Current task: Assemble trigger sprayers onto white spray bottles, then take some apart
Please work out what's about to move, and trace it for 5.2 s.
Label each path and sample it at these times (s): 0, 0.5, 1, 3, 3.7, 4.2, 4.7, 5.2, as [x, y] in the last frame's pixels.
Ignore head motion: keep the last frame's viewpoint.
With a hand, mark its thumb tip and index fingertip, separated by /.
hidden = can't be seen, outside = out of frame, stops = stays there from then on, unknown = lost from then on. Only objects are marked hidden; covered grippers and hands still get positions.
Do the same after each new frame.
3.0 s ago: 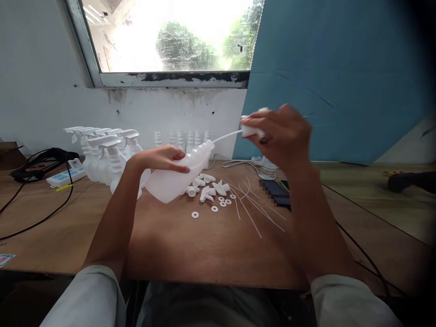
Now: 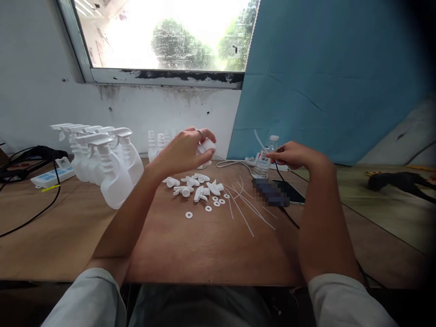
white trigger sprayer head: [206, 146] [199, 162] [202, 164] [205, 144] [208, 146] [209, 146] [210, 161] [210, 153]
thin white dip tube: [260, 141] [249, 198] stops
metal tweezers: [278, 152] [273, 145] [247, 153] [240, 154] [245, 145] [245, 149] [245, 146] [246, 140]
left hand: [213, 152]/[215, 146] [203, 170]/[206, 162] [203, 170]/[212, 158] [211, 149]/[203, 141] [213, 151]/[203, 145] [214, 152]/[204, 143] [214, 169]/[208, 159] [216, 165]/[209, 151]
right hand: [267, 155]/[276, 162] [291, 100]/[267, 137] [239, 142]/[241, 158] [237, 141]/[229, 157] [259, 124]/[234, 146] [261, 129]/[236, 151] [247, 118]/[240, 146] [258, 113]/[247, 136]

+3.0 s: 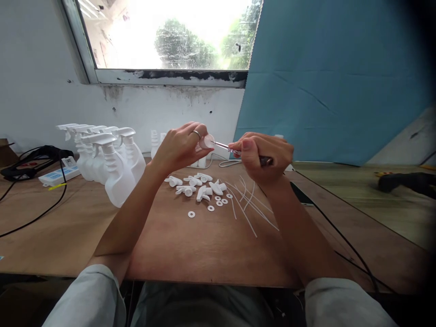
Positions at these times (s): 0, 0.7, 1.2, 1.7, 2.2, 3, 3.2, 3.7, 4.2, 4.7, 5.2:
white trigger sprayer head: [206, 143] [209, 145] [211, 145] [211, 159] [211, 152] [212, 151] [209, 147] [209, 146] [190, 171] [178, 195] [174, 196]
metal tweezers: [242, 153] [247, 144] [247, 148] [247, 145] [248, 139] [246, 137] [250, 137] [240, 149] [256, 159] [255, 155] [254, 156]
left hand: [212, 147]/[205, 139] [215, 150]/[204, 144] [216, 151]/[205, 142] [215, 168]/[210, 158] [218, 164]/[211, 150] [220, 163]/[214, 149] [219, 158]/[209, 147] [215, 157]/[205, 149] [194, 180]/[193, 171] [184, 196]/[187, 189] [180, 189]/[186, 183]
right hand: [239, 140]/[231, 156] [261, 122]/[236, 145] [264, 127]/[238, 150] [249, 116]/[242, 145] [261, 111]/[249, 135] [260, 111]/[249, 133] [272, 107]/[246, 135] [237, 139]/[228, 153] [230, 145]/[257, 163] [235, 144]/[253, 165] [234, 145]/[258, 162]

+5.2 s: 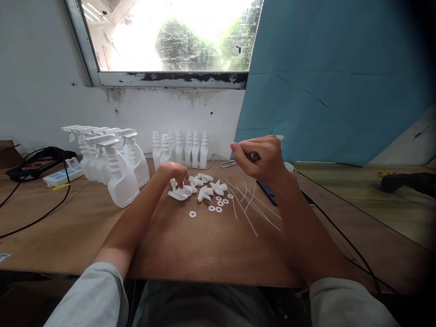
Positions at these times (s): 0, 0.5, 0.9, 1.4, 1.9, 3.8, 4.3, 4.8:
metal tweezers: [253, 156] [251, 155] [252, 152] [250, 157] [303, 128] [312, 119] [307, 121] [310, 130]
white spray bottle body: [121, 183] [121, 183] [128, 182] [212, 198] [206, 152] [180, 157] [179, 156] [180, 166]
white trigger sprayer head: [105, 141] [105, 141] [129, 142] [223, 152] [284, 94] [366, 107] [364, 97] [285, 124]
thin white dip tube: hidden hidden hidden hidden hidden [257, 112] [256, 101] [235, 153]
left hand: [181, 190]/[187, 183] [123, 119]/[115, 114] [127, 142]/[132, 137] [216, 150]/[221, 143] [208, 163]/[206, 138] [184, 163]/[175, 156] [186, 165]/[177, 157] [193, 134]/[189, 132]
right hand: [234, 146]/[258, 163] [234, 145]/[256, 161] [232, 138]/[240, 157] [212, 171]/[218, 155] [262, 113]/[266, 119] [321, 119]/[347, 105] [316, 118]/[363, 91] [262, 140]/[280, 128]

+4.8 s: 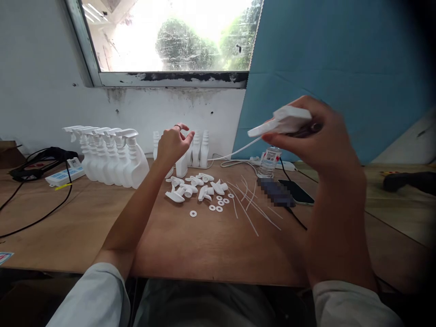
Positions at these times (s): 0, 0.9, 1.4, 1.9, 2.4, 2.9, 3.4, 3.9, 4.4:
metal tweezers: [310, 129] [256, 142] [255, 151] [258, 135] [258, 143] [238, 145] [233, 151] [233, 147] [242, 141]
white trigger sprayer head: [285, 123] [212, 140] [213, 137] [194, 123] [191, 135] [196, 141] [195, 137] [194, 139] [198, 146]
thin white dip tube: [235, 153] [226, 151] [226, 168] [227, 186] [228, 205] stops
white ring washer: hidden hidden hidden hidden hidden hidden hidden [195, 133] [200, 141]
left hand: [194, 133]/[189, 132] [223, 146]/[221, 135] [225, 145]/[222, 133] [207, 127]/[202, 116] [198, 124]/[196, 131] [206, 130]/[200, 136] [201, 124]/[197, 132] [199, 125]/[197, 133] [209, 138]/[205, 142]
right hand: [262, 139]/[280, 127] [227, 143]/[229, 149] [222, 152]/[237, 159] [238, 131]/[247, 147] [270, 105]/[243, 136] [236, 137]/[228, 147] [224, 152]/[223, 156] [228, 147]/[226, 154] [238, 137]/[239, 146]

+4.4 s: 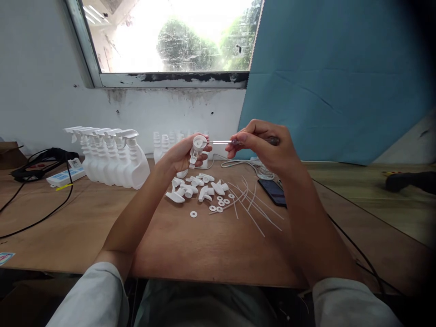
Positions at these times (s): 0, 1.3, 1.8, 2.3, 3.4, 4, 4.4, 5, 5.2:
metal tweezers: [242, 142] [236, 142] [238, 140] [246, 151] [246, 150] [251, 149] [252, 148] [301, 135] [318, 135]
white trigger sprayer head: [198, 146] [196, 144] [191, 144] [163, 175] [161, 185] stops
white ring washer: [200, 142] [199, 139] [207, 133] hidden hidden hidden hidden hidden hidden
left hand: [209, 138]/[205, 143] [207, 133]/[203, 141] [202, 148]/[195, 150] [176, 178]/[167, 176] [162, 134]/[163, 133] [191, 184]/[190, 180] [188, 184]/[192, 176] [210, 183]/[222, 183] [211, 181]/[219, 180]
right hand: [238, 137]/[239, 146] [236, 136]/[233, 143] [236, 133]/[235, 143] [232, 140]/[241, 157] [243, 134]/[249, 153] [249, 132]/[255, 154] [248, 133]/[251, 152] [298, 117]/[293, 138] [315, 113]/[309, 137]

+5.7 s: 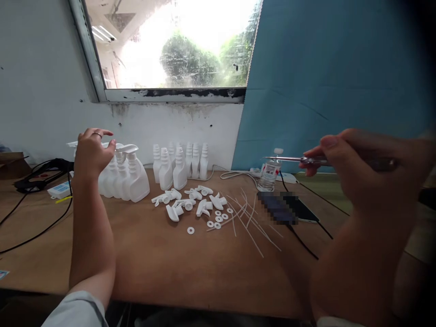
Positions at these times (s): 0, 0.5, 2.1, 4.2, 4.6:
metal tweezers: [320, 162] [317, 160] [276, 166] [374, 148] [248, 167]
white spray bottle body: [137, 181] [137, 181] [187, 193] [189, 177] hidden
white trigger sprayer head: [127, 149] [127, 149] [261, 144] [349, 122] [221, 164]
left hand: [114, 139]/[114, 135] [127, 151]/[124, 146] [190, 196]/[195, 179] [197, 155]/[192, 145] [217, 175]/[218, 152]
right hand: [318, 141]/[311, 156] [314, 141]/[304, 157] [242, 176]/[242, 150] [299, 143]/[339, 138] [219, 178]/[235, 175]

